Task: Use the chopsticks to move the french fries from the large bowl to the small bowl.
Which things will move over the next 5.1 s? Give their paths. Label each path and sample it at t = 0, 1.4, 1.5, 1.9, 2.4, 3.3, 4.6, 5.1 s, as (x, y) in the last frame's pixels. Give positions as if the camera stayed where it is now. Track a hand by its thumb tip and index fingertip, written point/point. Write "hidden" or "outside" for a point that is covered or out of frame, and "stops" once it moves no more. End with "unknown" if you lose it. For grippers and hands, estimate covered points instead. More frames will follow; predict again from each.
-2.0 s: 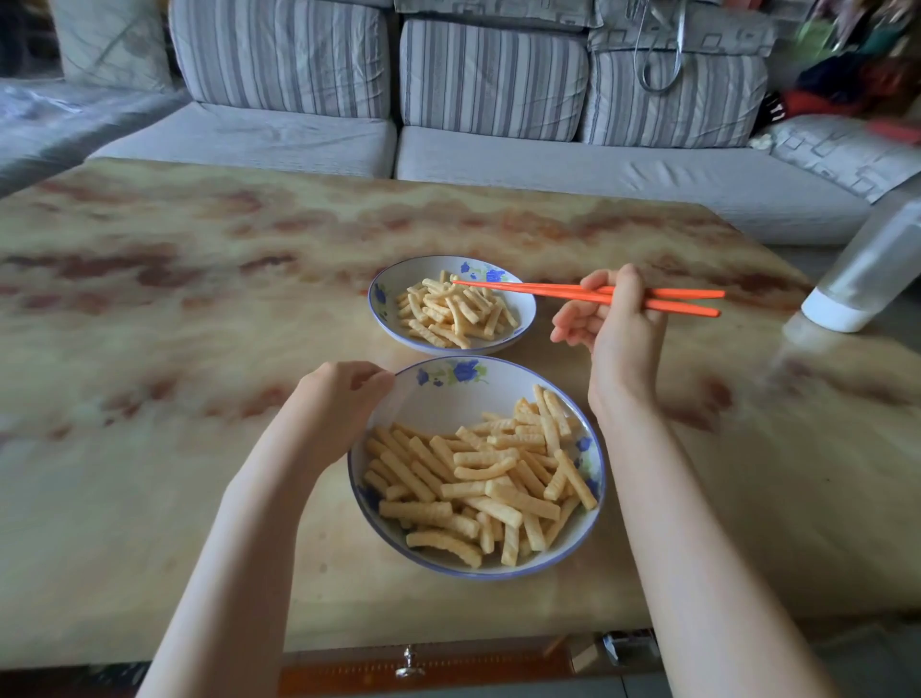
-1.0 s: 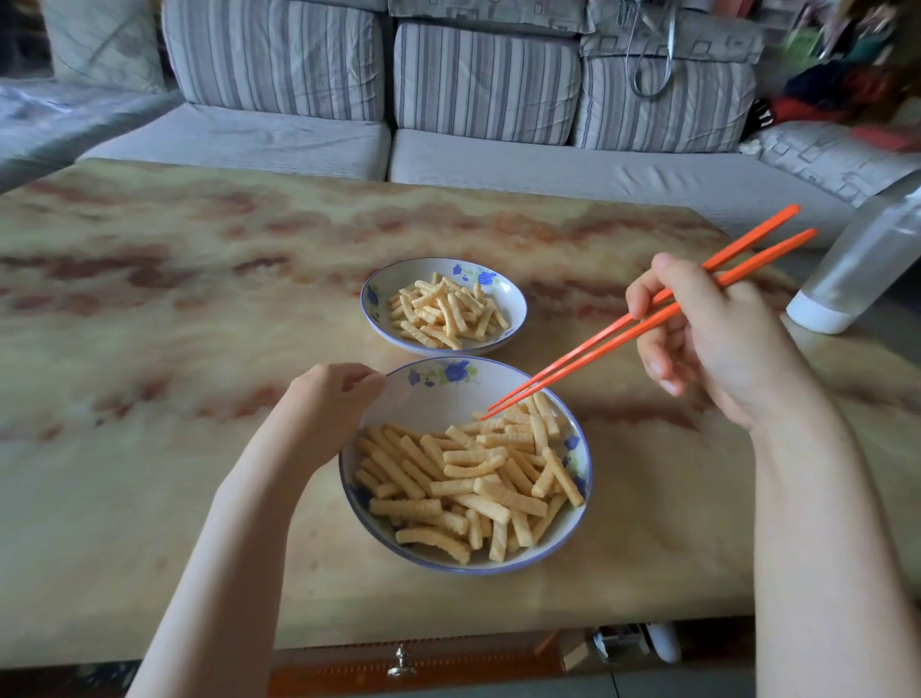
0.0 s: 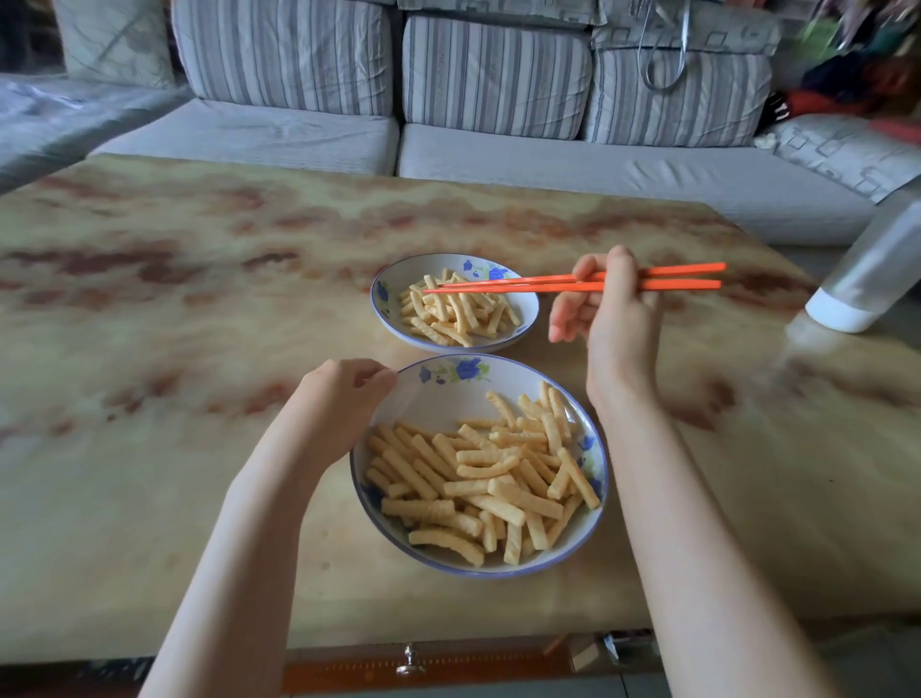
pair of orange chopsticks: (578, 284) (650, 317) (651, 312) (656, 279) (610, 280) (633, 320) (621, 282) (677, 298)
french fry: (501, 407) (496, 412) (489, 399) (484, 287) hidden hidden hidden hidden
right hand: (612, 256)/(577, 282) (666, 259)/(640, 312) (674, 256)/(644, 305) (692, 253)/(651, 278) (643, 248)/(600, 279) (645, 262)/(623, 316) (648, 254)/(606, 282) (701, 242)/(669, 292)

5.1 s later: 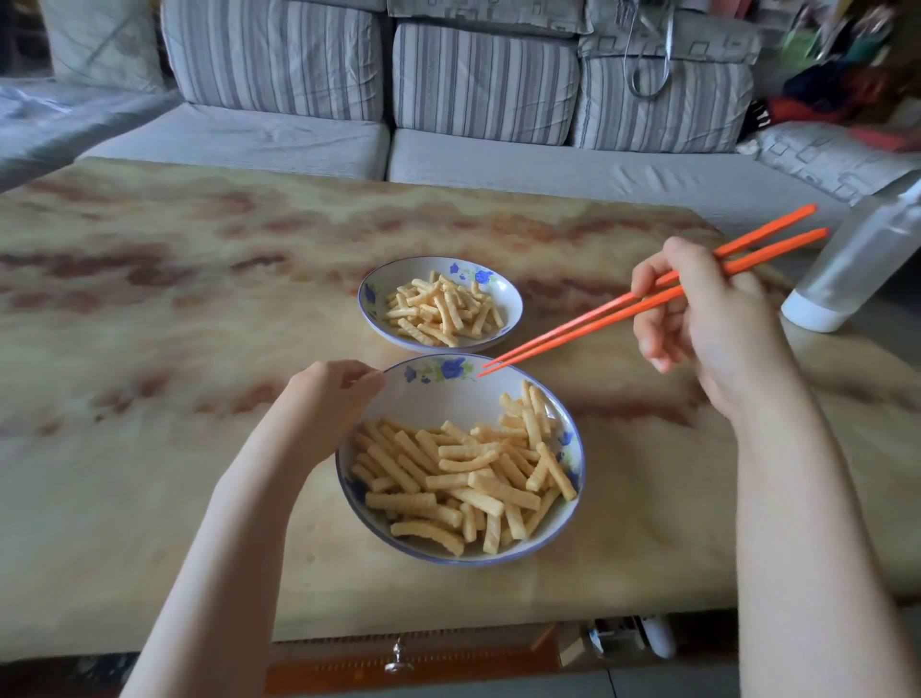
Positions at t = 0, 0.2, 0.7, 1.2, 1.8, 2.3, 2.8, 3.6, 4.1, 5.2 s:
pair of orange chopsticks: (651, 298) (678, 303) (677, 320) (664, 282) (598, 289) (661, 317) (640, 324) (583, 288) (600, 288) (625, 292)
french fry: (509, 404) (509, 404) (509, 408) (468, 323) (453, 291) hidden hidden hidden hidden hidden
french fry: hidden hidden hidden (507, 398) (507, 398) (507, 398) (503, 396) (455, 309) hidden hidden
french fry: hidden hidden hidden (479, 402) (479, 402) (479, 402) (479, 402) (479, 402) (479, 402) (470, 343)
right hand: (672, 244)/(642, 292) (696, 247)/(666, 299) (696, 261)/(669, 313) (701, 241)/(675, 272) (630, 261)/(593, 288) (685, 269)/(654, 310) (664, 274)/(638, 316) (615, 254)/(580, 283) (630, 246)/(596, 280) (659, 251)/(627, 284)

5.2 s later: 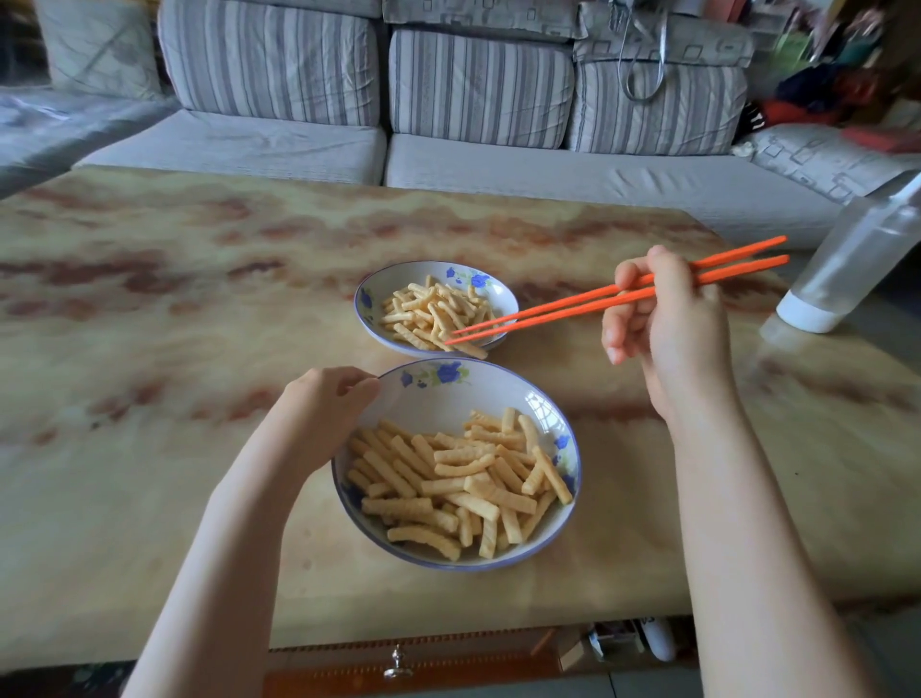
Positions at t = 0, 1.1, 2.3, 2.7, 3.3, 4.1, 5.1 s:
pair of orange chopsticks: (617, 295) (638, 313) (621, 290) (618, 282) (591, 301) (617, 334) (600, 285)
french fry: (509, 420) (509, 420) (453, 344) (454, 306) hidden hidden hidden
french fry: hidden (478, 416) (478, 416) (478, 416) (478, 416) (474, 416) (435, 300)
right hand: (650, 255)/(619, 287) (658, 262)/(631, 305) (653, 251)/(624, 282) (648, 253)/(621, 277) (619, 266)/(585, 295) (638, 283)/(619, 325) (636, 255)/(613, 276)

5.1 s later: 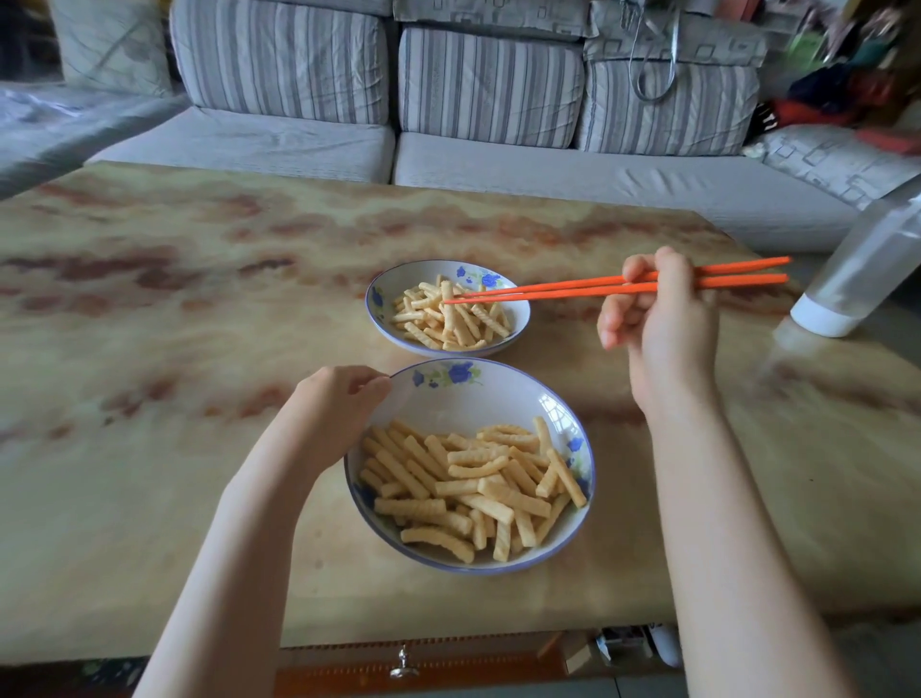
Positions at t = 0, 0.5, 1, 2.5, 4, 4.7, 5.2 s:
pair of orange chopsticks: (616, 286) (599, 299) (615, 328) (545, 300) (582, 338) (551, 299) (591, 324)
french fry: hidden (460, 442) (460, 442) (413, 309) hidden hidden hidden
french fry: hidden hidden hidden hidden (439, 428) (408, 316) hidden
right hand: (653, 256)/(630, 278) (626, 259)/(598, 291) (641, 273)/(618, 318) (575, 274)/(544, 298) (600, 283)/(585, 329) (579, 267)/(547, 297) (616, 264)/(599, 312)

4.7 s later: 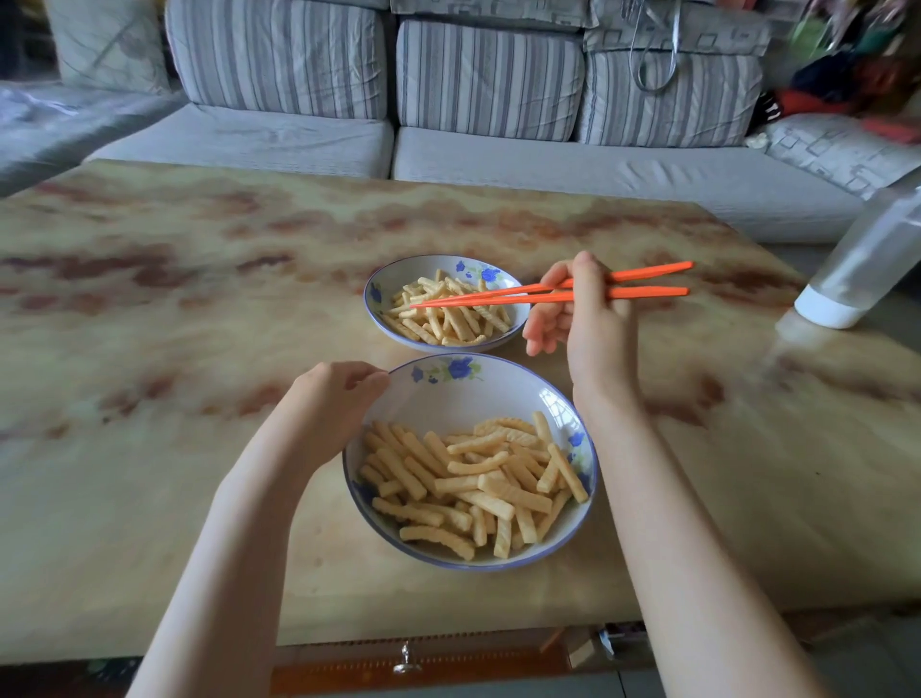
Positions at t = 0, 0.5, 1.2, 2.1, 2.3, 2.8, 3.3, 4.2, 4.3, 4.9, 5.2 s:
pair of orange chopsticks: (551, 292) (592, 318) (557, 336) (600, 290) (573, 288) (554, 284) (578, 320) (609, 302) (623, 292) (623, 285) (635, 286)
french fry: hidden hidden (404, 426) (439, 304) (434, 287) hidden hidden hidden hidden hidden hidden
french fry: hidden hidden hidden (404, 416) (404, 416) (404, 416) (404, 416) (426, 367) (434, 345) (469, 294) hidden
left hand: (381, 368)/(393, 377) (382, 368)/(394, 382) (380, 367)/(392, 378) (381, 367)/(395, 381) (381, 368)/(396, 379) (380, 367)/(394, 379) (379, 368)/(394, 382) (375, 354)/(379, 387) (375, 355)/(377, 389) (377, 368)/(392, 380) (392, 385)/(400, 379)
right hand: (580, 260)/(548, 291) (618, 256)/(600, 305) (575, 277)/(559, 327) (636, 255)/(609, 283) (607, 262)/(576, 286) (583, 251)/(551, 283) (599, 260)/(582, 312) (639, 250)/(617, 289) (654, 246)/(629, 281) (653, 259)/(616, 283) (668, 258)/(631, 284)

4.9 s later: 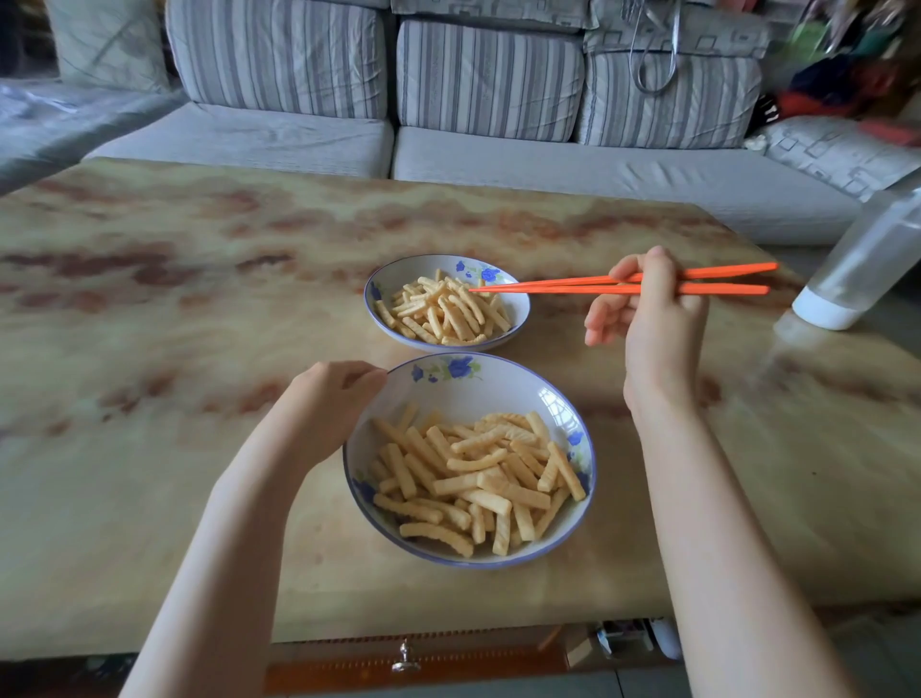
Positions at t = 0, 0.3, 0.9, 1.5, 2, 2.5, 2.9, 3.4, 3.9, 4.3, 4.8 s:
pair of orange chopsticks: (622, 285) (634, 285) (565, 330) (550, 336) (606, 286) (554, 285) (592, 307) (563, 325) (621, 290) (618, 287) (620, 297)
french fry: (390, 430) (390, 430) (390, 430) (397, 430) (418, 309) hidden hidden hidden hidden hidden hidden
french fry: hidden hidden hidden hidden (417, 410) (417, 410) (417, 410) (408, 407) (446, 311) (467, 286) hidden
left hand: (377, 366)/(392, 379) (392, 383)/(400, 378) (384, 399)/(391, 383) stops
right hand: (652, 259)/(615, 283) (667, 258)/(630, 283) (587, 268)/(569, 319) (558, 277)/(547, 329) (637, 250)/(608, 279) (581, 247)/(547, 282) (617, 255)/(590, 297) (584, 270)/(564, 314) (654, 253)/(625, 282) (647, 260)/(613, 285) (650, 252)/(618, 288)

